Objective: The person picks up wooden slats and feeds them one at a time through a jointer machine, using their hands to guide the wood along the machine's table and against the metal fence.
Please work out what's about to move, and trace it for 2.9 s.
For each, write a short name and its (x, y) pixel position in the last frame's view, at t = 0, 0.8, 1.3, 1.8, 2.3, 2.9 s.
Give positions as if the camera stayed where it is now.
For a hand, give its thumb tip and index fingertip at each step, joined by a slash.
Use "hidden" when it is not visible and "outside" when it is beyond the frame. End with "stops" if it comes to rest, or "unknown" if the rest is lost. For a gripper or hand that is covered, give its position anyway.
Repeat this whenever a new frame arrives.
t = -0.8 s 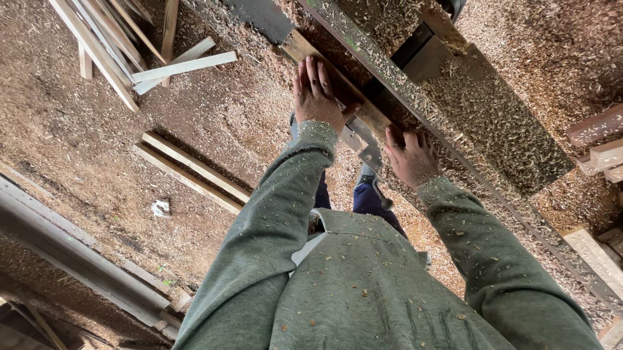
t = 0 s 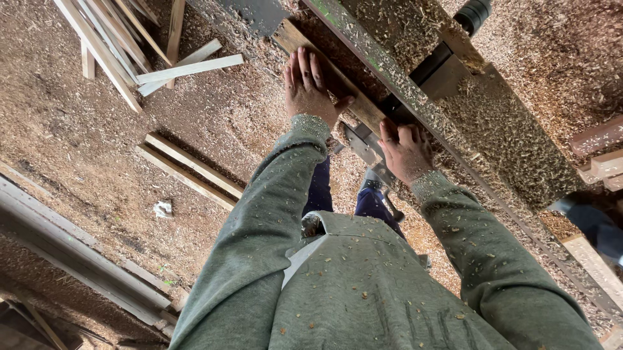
short wooden slat: (339, 82) (326, 74) (300, 45) (283, 44) (424, 152) (467, 231)
left hand: (355, 98)/(308, 49) (342, 84)/(293, 33) (315, 58)/(266, 7) (278, 61)/(211, 13) (423, 154)/(410, 120) (477, 230)/(461, 213)
right hand: (379, 144)/(382, 121) (369, 135)/(370, 112) (352, 112)/(350, 88) (340, 129)/(337, 101) (464, 219)/(433, 213) (504, 289)/(489, 251)

